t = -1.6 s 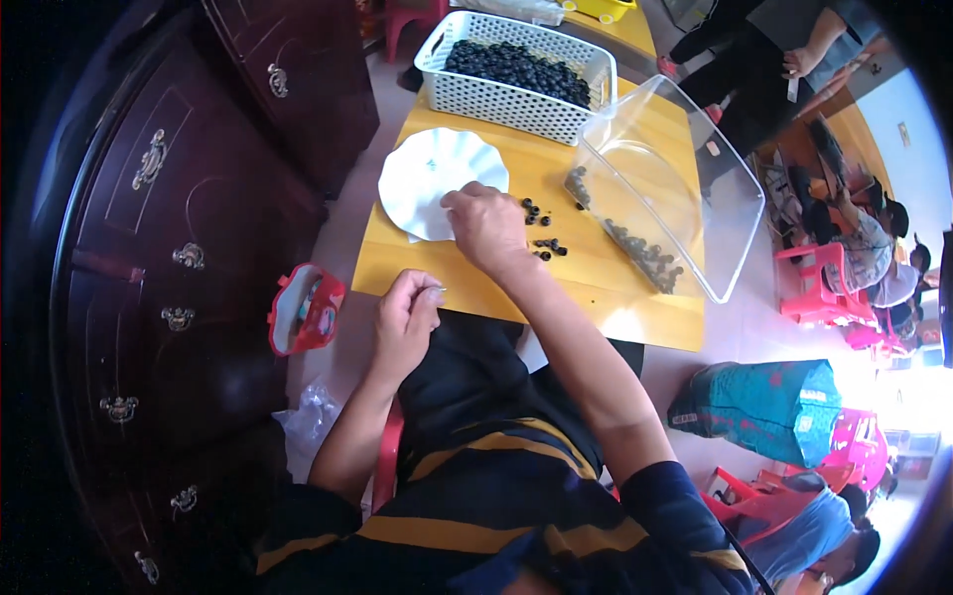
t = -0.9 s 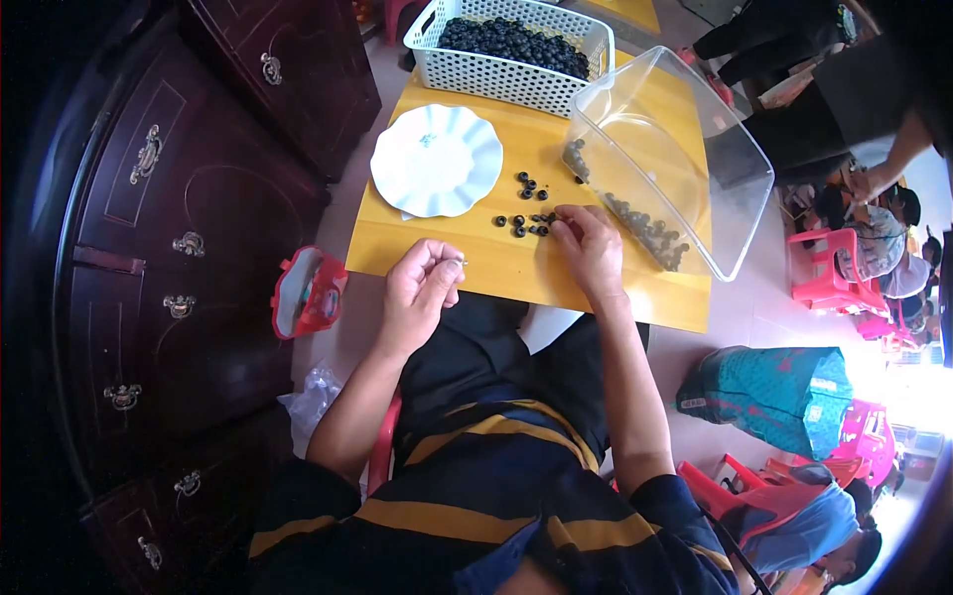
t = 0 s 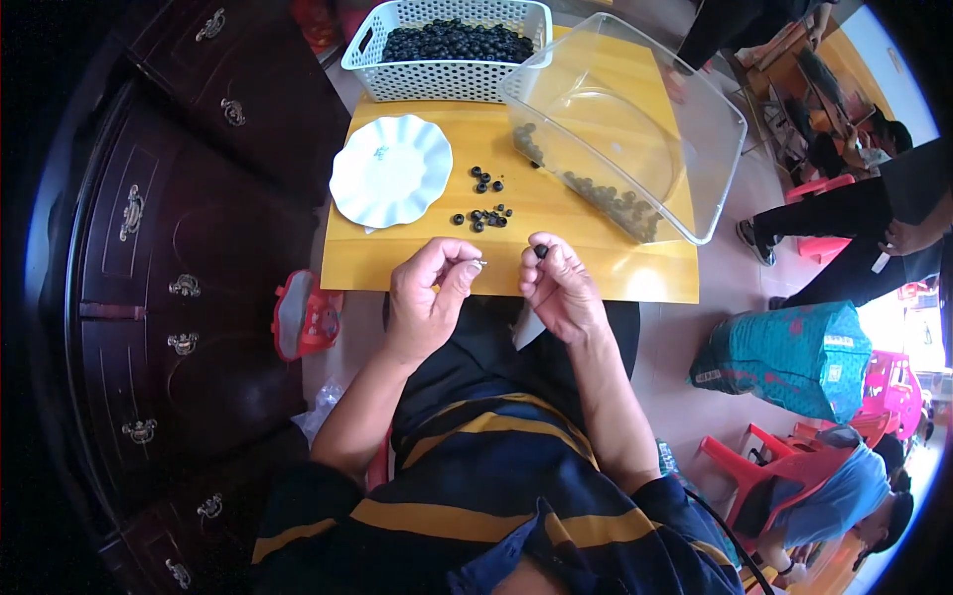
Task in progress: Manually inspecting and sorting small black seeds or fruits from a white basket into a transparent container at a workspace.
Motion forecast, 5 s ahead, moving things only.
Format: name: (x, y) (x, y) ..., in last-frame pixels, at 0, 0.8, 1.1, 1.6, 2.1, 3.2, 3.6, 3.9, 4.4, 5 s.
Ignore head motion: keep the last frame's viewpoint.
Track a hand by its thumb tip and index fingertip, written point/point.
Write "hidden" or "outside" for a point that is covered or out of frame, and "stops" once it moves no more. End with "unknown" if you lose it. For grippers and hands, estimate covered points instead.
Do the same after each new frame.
small black round bead: (541, 251) (558, 282) (566, 287) (560, 288) (545, 287) stops
small metal pin: (479, 263) (541, 283) (548, 285) (562, 290) hidden hidden hidden hidden hidden hidden
tiny black cap: hidden hidden hidden hidden hidden (475, 226) (480, 218) (473, 214) (522, 271) (553, 289)
left hand: (474, 266)/(471, 259) (529, 282)/(530, 275) (541, 284)/(541, 277) (553, 291)/(555, 284) (540, 287)/(540, 283) (479, 232)/(473, 222) (482, 224)/(477, 215) (475, 220)/(475, 211) (513, 271)/(519, 261) (542, 292)/(548, 283)
right hand: (557, 248)/(536, 241) (570, 283)/(557, 272) (579, 289)/(566, 273) (574, 291)/(562, 275) (556, 288)/(544, 275) (570, 285)/(553, 271) (568, 284)/(549, 274) (568, 283)/(551, 273) (562, 285)/(547, 274) (563, 288)/(553, 279)

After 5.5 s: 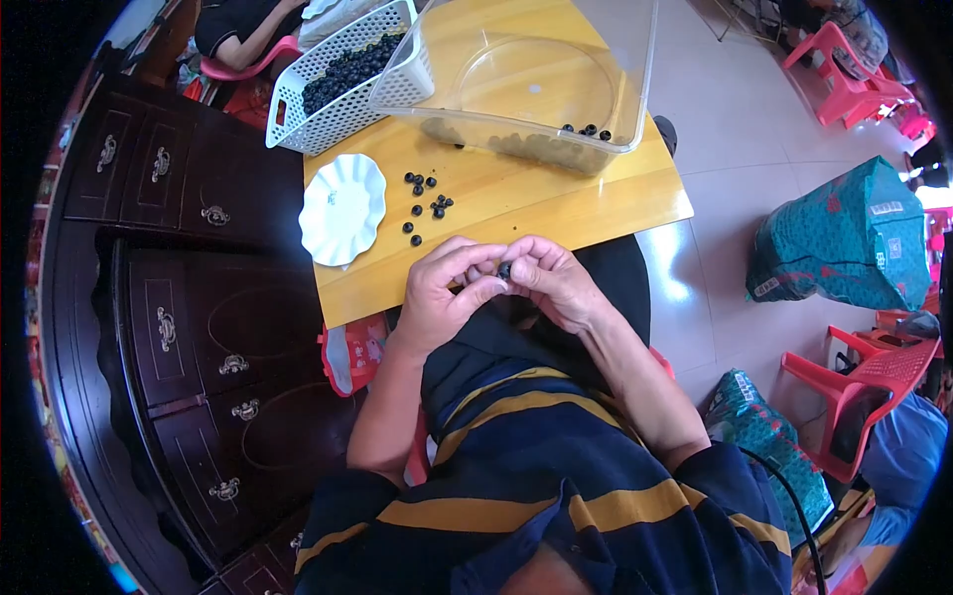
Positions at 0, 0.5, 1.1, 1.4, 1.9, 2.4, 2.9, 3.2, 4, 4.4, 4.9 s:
small black round bead: (505, 271) (499, 283) (386, 185) hidden hidden hidden hidden hidden hidden hidden hidden
small black round bead: (438, 214) (438, 214) (438, 214) (438, 214) (438, 214) (452, 220) (477, 241) (493, 261) (514, 286) (520, 277) (503, 242)
left hand: (500, 280)/(499, 254) (504, 292)/(500, 275) (391, 196)/(392, 180) (296, 117)/(295, 107) (338, 206)/(335, 200) (341, 203)/(340, 199) (428, 253)/(429, 243) (473, 267)/(469, 259) (486, 262)/(482, 249) (451, 202)/(450, 188) (437, 190)/(443, 181)
right hand: (514, 262)/(508, 254) (506, 276)/(516, 262) (505, 272)/(505, 269) (485, 256)/(486, 254) (461, 219)/(452, 206) (462, 224)/(457, 210) (487, 245)/(482, 230) (500, 264)/(495, 251) (521, 287)/(510, 281) (531, 272)/(518, 263) (501, 241)/(495, 231)

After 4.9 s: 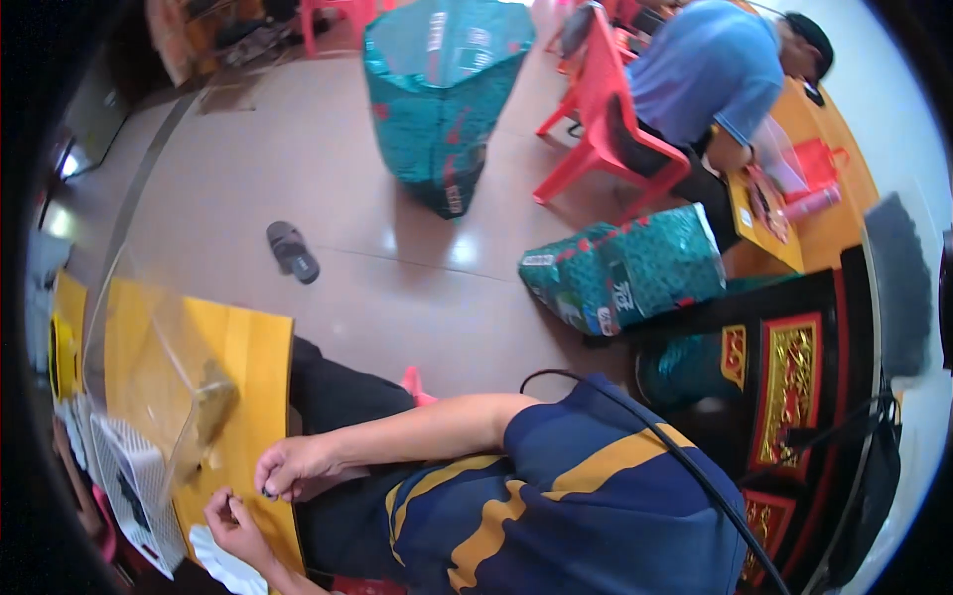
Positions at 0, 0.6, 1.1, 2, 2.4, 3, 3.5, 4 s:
small black round bead: (268, 491) (263, 481) (261, 476) (270, 486) (271, 487) (279, 497) (290, 505) (287, 498)
left hand: (230, 498)/(224, 491) (243, 487)/(240, 482) (252, 493)/(250, 491) (281, 488)/(269, 490) (281, 491)/(269, 494) (285, 501)/(277, 506) (307, 508)/(286, 496) (303, 498)/(290, 495)
right hand: (269, 490)/(262, 488) (260, 481)/(254, 476) (258, 483)/(254, 478) (279, 475)/(274, 473) (284, 480)/(275, 474) (282, 486)/(276, 486) (295, 499)/(283, 483) (289, 491)/(285, 477)

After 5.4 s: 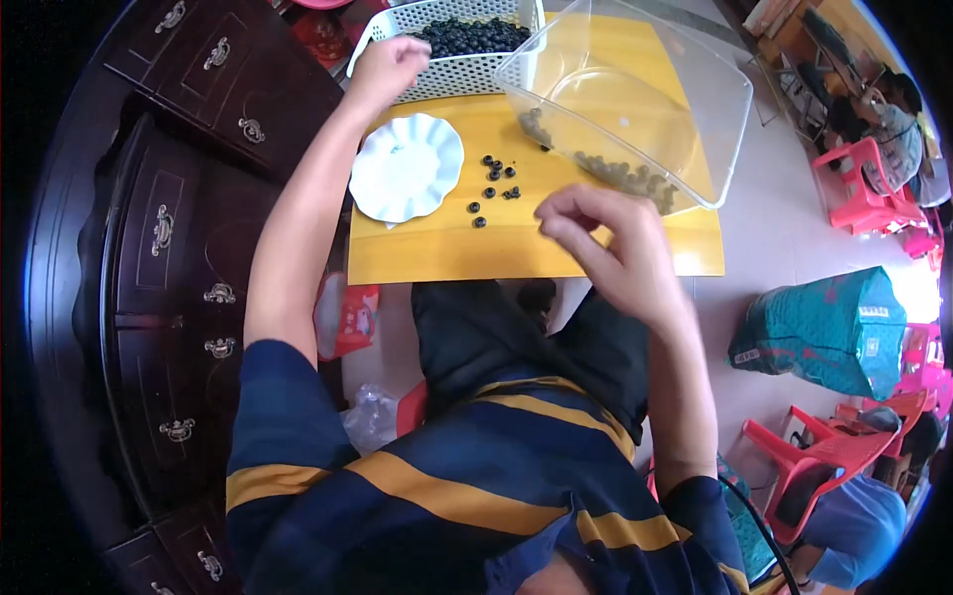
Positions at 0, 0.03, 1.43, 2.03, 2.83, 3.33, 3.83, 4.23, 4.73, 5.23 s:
small black round bead: (509, 171) (509, 171) (532, 157) hidden hidden hidden hidden (593, 275) (591, 268) (600, 268)
left hand: (425, 60)/(429, 49) (425, 72)/(429, 63) (408, 147)/(404, 149) (508, 239)/(503, 237) (562, 263)/(563, 255) (579, 260)/(579, 254) (584, 270)/(585, 264) (587, 273)/(591, 266) (583, 269)/(586, 262) (589, 273)/(594, 265)
right hand: (553, 222)/(553, 216) (553, 212)/(553, 206) (527, 165)/(531, 155) (530, 240)/(522, 243) (578, 255)/(567, 265) (588, 254)/(567, 250) (592, 271)/(582, 267) (595, 279)/(576, 266) (600, 270)/(578, 263) (602, 267)/(585, 260)

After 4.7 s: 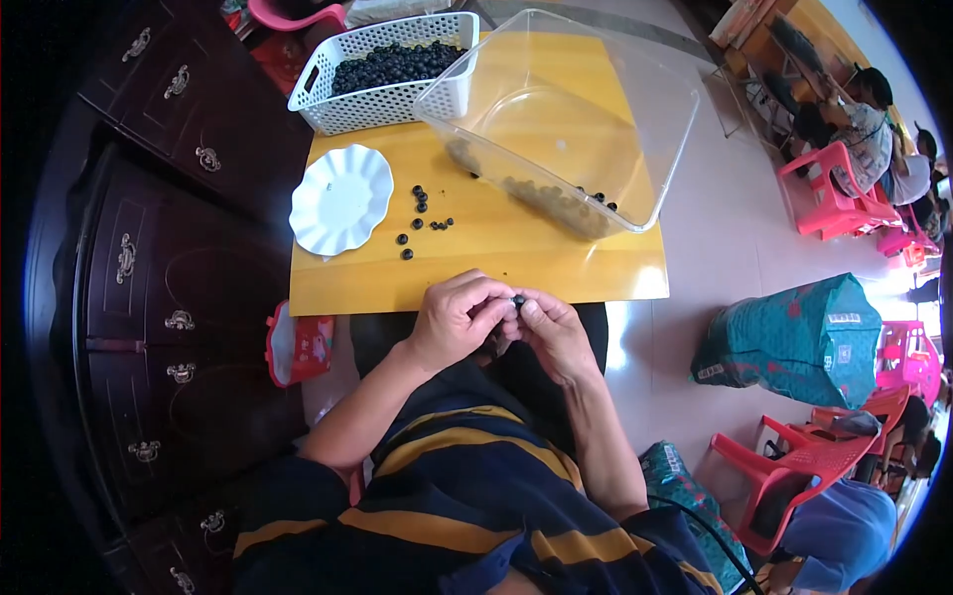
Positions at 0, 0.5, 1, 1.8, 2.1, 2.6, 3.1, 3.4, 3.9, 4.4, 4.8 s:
small black round bead: (518, 300) (524, 300) (531, 300) (528, 296) (525, 295) (519, 293) (511, 306) (509, 292) (516, 298) (510, 321) (505, 331)
tiny black cap: hidden hidden (452, 222) (487, 241) (520, 278) (517, 293) hidden hidden hidden hidden hidden
left hand: (506, 302)/(508, 296) (511, 307)/(514, 299) (466, 265)/(465, 245) (481, 245)/(484, 235) (509, 278)/(517, 267) (504, 291)/(513, 280) (501, 308)/(507, 295) (497, 295)/(503, 284) (507, 303)/(515, 291) (502, 331)/(512, 300) (497, 345)/(506, 328)
right hand: (528, 302)/(508, 295) (529, 299)/(513, 292) (545, 297)/(531, 292) (542, 293)/(527, 285) (540, 292)/(525, 285) (533, 290)/(519, 285) (523, 299)/(508, 293) (523, 289)/(507, 280) (526, 294)/(517, 287) (524, 318)/(526, 306) (509, 325)/(524, 316)

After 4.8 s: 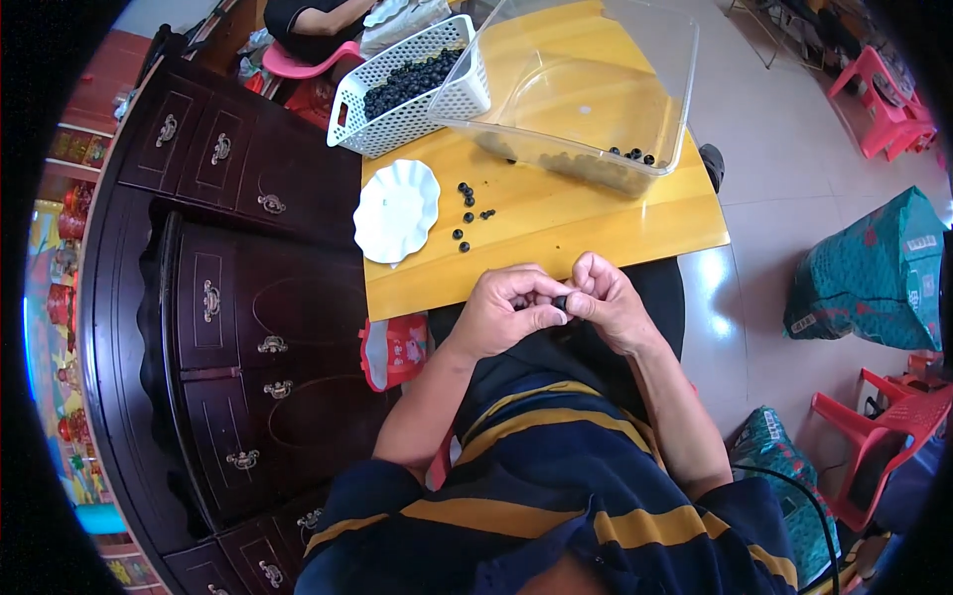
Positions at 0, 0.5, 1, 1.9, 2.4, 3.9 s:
left hand: (556, 319)/(562, 301) (563, 315)/(564, 301) (558, 310)/(562, 299) (550, 302)/(541, 290) (554, 297)/(548, 283) (350, 206)/(356, 198)
right hand: (564, 297)/(580, 286) (567, 298)/(580, 291) (568, 296)/(572, 291) (554, 287)/(557, 283) (566, 279)/(564, 277) (552, 285)/(548, 288)

